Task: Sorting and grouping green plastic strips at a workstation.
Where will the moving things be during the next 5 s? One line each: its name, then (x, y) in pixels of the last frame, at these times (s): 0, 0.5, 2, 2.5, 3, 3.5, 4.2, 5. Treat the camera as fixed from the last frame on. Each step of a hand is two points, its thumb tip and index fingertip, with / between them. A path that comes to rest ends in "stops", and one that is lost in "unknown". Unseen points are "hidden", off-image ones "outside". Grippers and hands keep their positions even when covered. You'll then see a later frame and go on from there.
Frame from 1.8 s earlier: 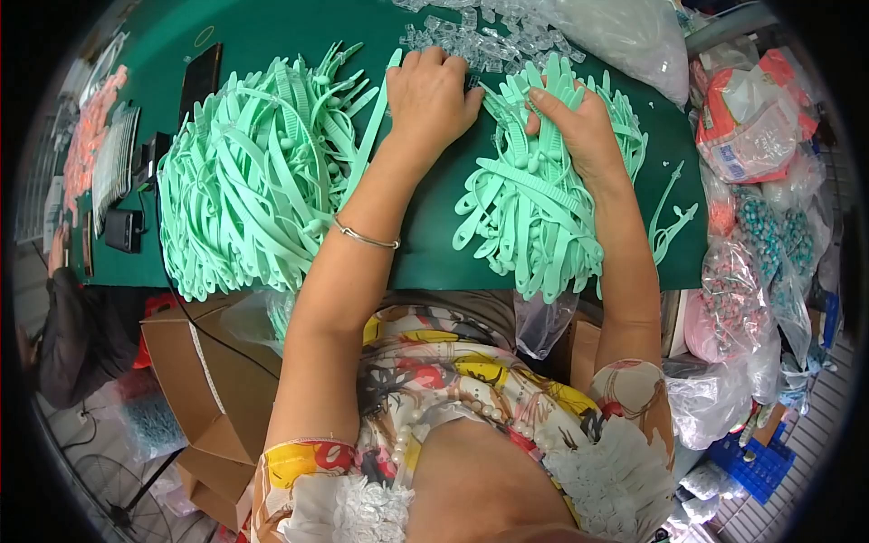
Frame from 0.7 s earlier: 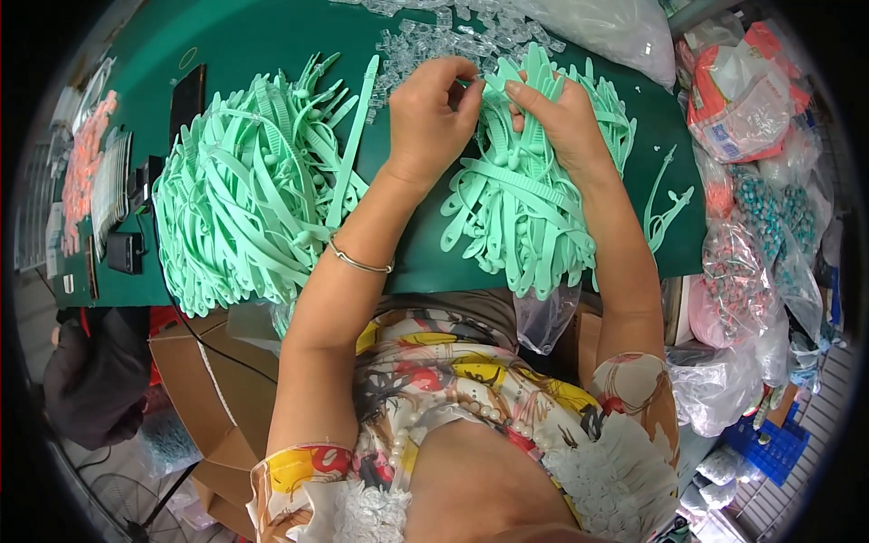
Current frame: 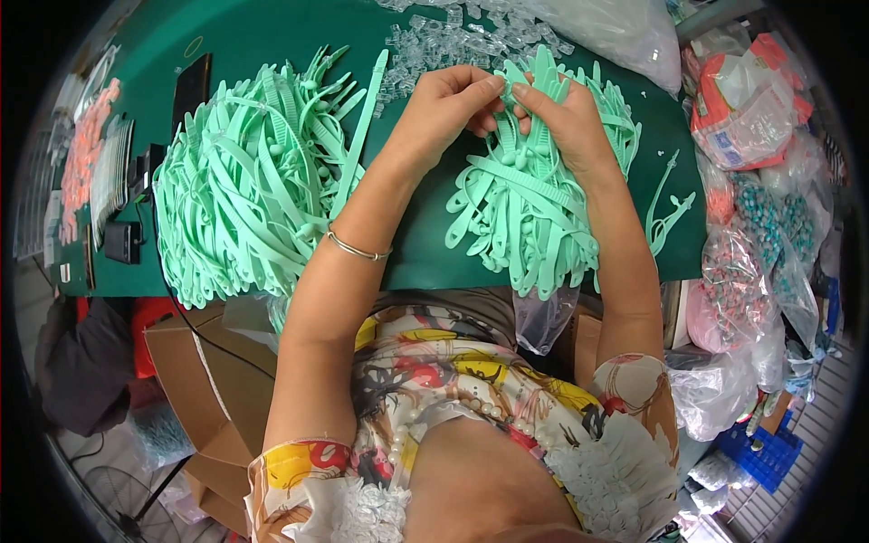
small clear plastic buckle: hidden hidden (432, 96) (463, 78) (484, 89) (496, 100) hidden hidden
left hand: (498, 79)/(501, 91) (496, 85)/(497, 100) (426, 106)/(417, 91) (458, 86)/(449, 86) (481, 82)/(479, 88) (503, 95)/(492, 110) (478, 78)/(472, 92) (430, 80)/(418, 68)
right hand: (518, 87)/(519, 85) (519, 91)/(520, 92) (525, 80)/(519, 68) (512, 93)/(514, 89) (506, 100)/(513, 100) (497, 107)/(504, 96) (521, 86)/(514, 83) (540, 77)/(532, 77)

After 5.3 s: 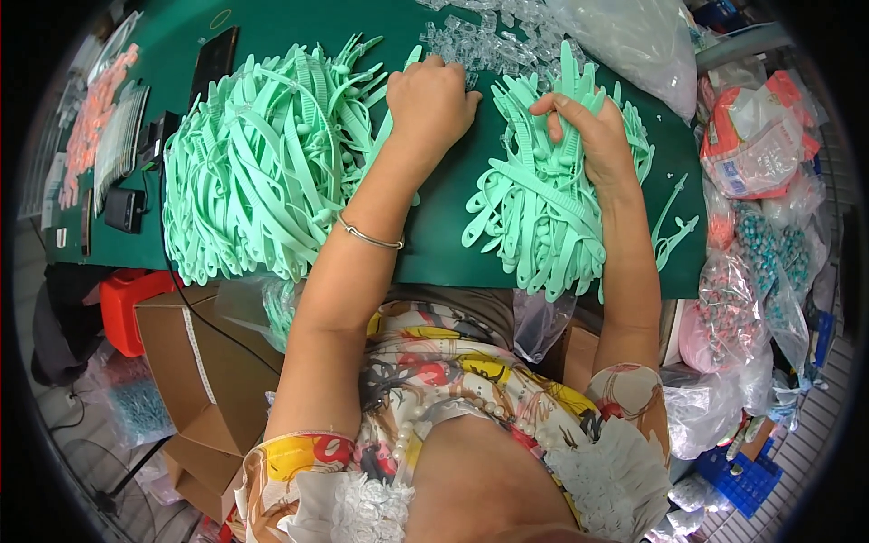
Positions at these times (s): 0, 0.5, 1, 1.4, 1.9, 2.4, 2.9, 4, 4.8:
bunch of mint green plastic straps: (576, 87) (570, 102) (569, 105) (566, 103) (564, 102) (577, 88) (574, 90) (569, 95) (566, 95)
small clear plastic buckle: (483, 82) (516, 86) (525, 98) (530, 110) hidden hidden hidden hidden hidden
small clear plastic buckle: hidden hidden hidden hidden hidden hidden (471, 80) (505, 71) (514, 82)
left hand: (470, 98)/(455, 88) (511, 84)/(511, 91) (522, 95)/(519, 99) (528, 100)/(522, 112) (519, 86)/(514, 97) (491, 84)/(481, 76) (464, 88)/(463, 70) (500, 76)/(496, 62) (507, 61)/(509, 72)
right hand: (559, 95)/(548, 109) (541, 108)/(547, 94) (536, 111)/(546, 98) (534, 115)/(538, 98) (534, 112)/(537, 106) (559, 89)/(551, 90) (554, 93)/(547, 93) (553, 99)/(545, 112) (544, 101)/(538, 109)

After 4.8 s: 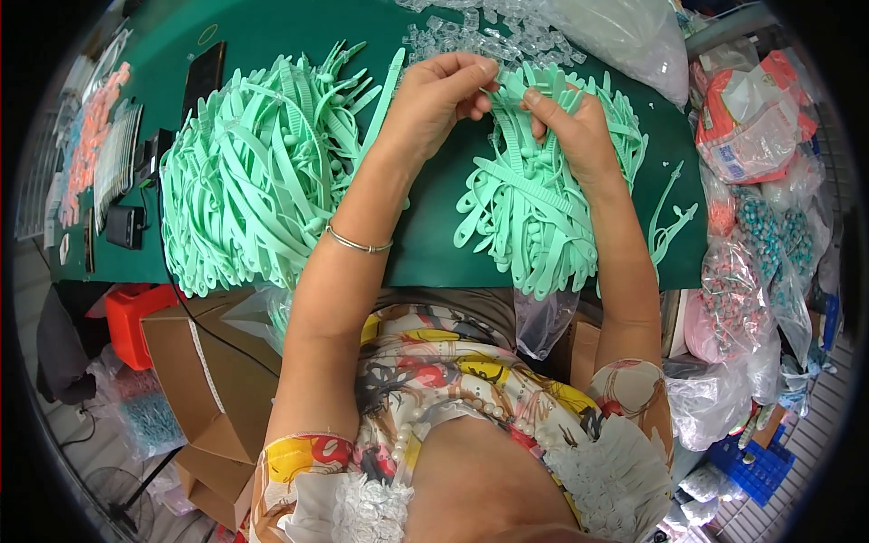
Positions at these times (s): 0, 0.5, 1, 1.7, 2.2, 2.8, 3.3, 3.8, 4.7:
small clear plastic buckle: hidden hidden hidden hidden (493, 69) (503, 74) (502, 76) (510, 89) hidden
left hand: (488, 58)/(492, 68) (517, 95)/(505, 114) (486, 82)/(474, 94) (460, 86)/(454, 76) (491, 76)/(482, 63) (499, 80)/(496, 65) (498, 81)/(496, 68) (507, 76)/(503, 82) (511, 89)/(504, 102)
right hand: (529, 95)/(525, 104) (512, 112)/(515, 99) (532, 91)/(523, 93) (543, 83)/(540, 85) (530, 95)/(536, 99) (527, 100)/(534, 109) (530, 100)/(535, 109) (524, 100)/(530, 107) (516, 113)/(521, 96)

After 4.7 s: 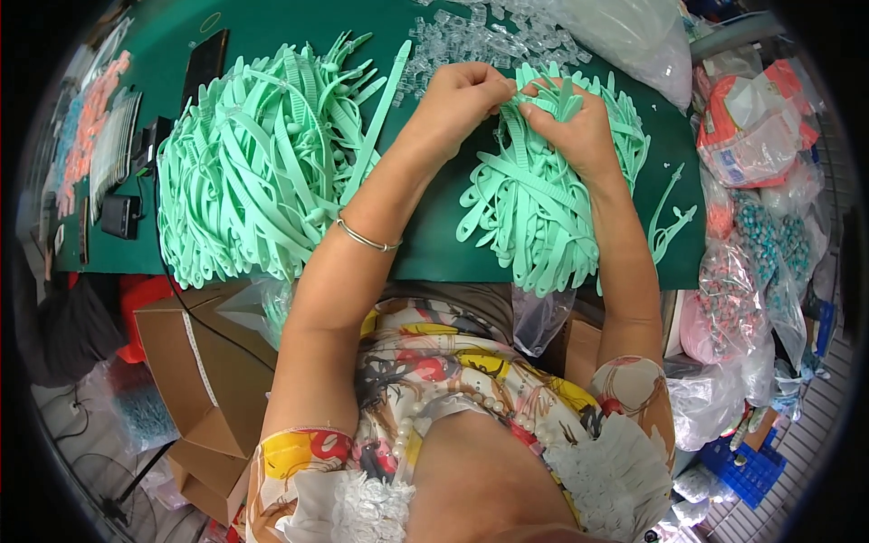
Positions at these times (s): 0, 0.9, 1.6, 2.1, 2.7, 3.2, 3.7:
bunch of mint green plastic straps: (557, 102) (554, 89) (569, 80) (567, 87) (555, 100) (552, 101) (546, 109)
small clear plastic buckle: hidden hidden hidden (435, 91) (498, 94) (507, 105) (521, 117)
left hand: (517, 84)/(510, 97) (494, 78)/(483, 89) (401, 105)/(393, 99) (430, 103)/(422, 92) (491, 93)/(490, 84) (504, 103)/(503, 100) (515, 105)/(509, 123)
right hand: (521, 109)/(526, 93) (533, 90)/(527, 91) (556, 82)/(540, 70) (544, 86)/(535, 77) (516, 108)/(528, 101) (514, 109)/(526, 99) (510, 127)/(512, 98)

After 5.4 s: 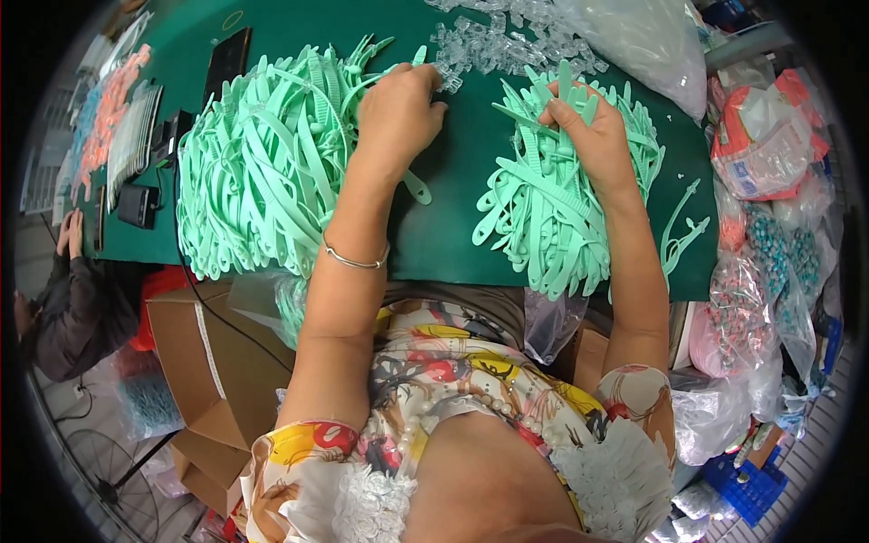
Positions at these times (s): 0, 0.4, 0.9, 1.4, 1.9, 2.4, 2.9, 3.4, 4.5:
bunch of mint green plastic straps: (573, 99) (573, 99) (568, 104) (564, 106) (565, 105) (560, 116) (564, 100) (575, 98) (566, 104)
small clear plastic buckle: hidden (434, 94) (470, 93) (516, 100) (523, 100) (530, 115) hidden hidden hidden
left hand: (439, 105)/(432, 87) (430, 102)/(423, 88) (469, 102)/(460, 87) (511, 112)/(510, 89) (520, 106)/(518, 92) (530, 109)/(526, 123) (511, 105)/(501, 113) (449, 98)/(442, 82) (481, 96)/(478, 91)
right hand: (554, 100)/(546, 88) (553, 101)/(547, 92) (544, 106)/(541, 97) (534, 115)/(538, 95) (537, 114)/(542, 95) (526, 124)/(534, 109) (548, 102)/(541, 101) (556, 95)/(552, 85) (557, 102)/(553, 93)

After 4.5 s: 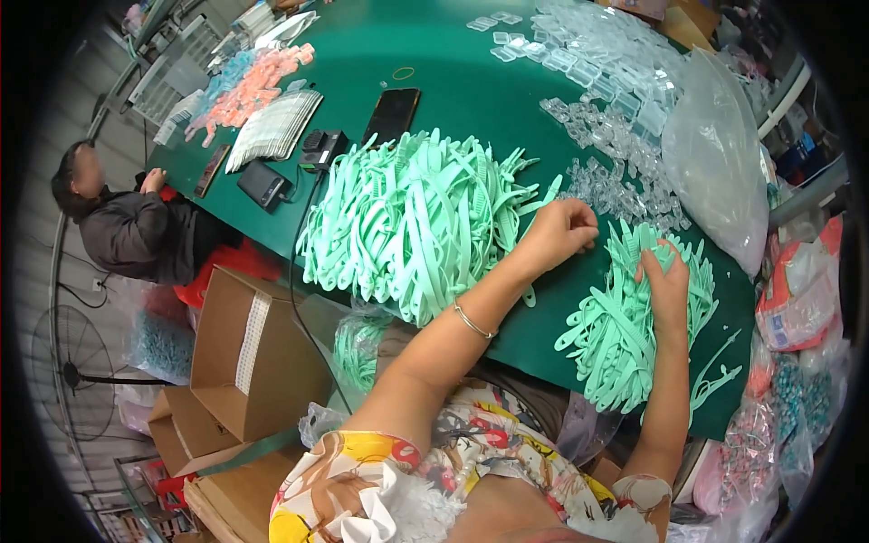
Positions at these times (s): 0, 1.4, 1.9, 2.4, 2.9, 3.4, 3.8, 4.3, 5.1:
small clear plastic buckle: hidden (617, 235) (630, 253) hidden hidden hidden hidden hidden hidden
small clear plastic buckle: hidden hidden hidden hidden hidden (577, 223) (603, 226) (621, 240) (628, 250)
left hand: (592, 231)/(591, 226) (611, 234)/(611, 223) (624, 250)/(620, 261) (612, 232)/(604, 242) (575, 222)/(574, 210) (580, 231)/(574, 217) (598, 232)/(592, 221) (616, 243)/(617, 231) (625, 241)/(621, 250)
right hand: (645, 250)/(644, 241) (629, 255)/(633, 255) (622, 259)/(628, 250) (632, 251)/(631, 247) (651, 243)/(645, 230) (638, 250)/(636, 239) (634, 251)/(636, 244) stops

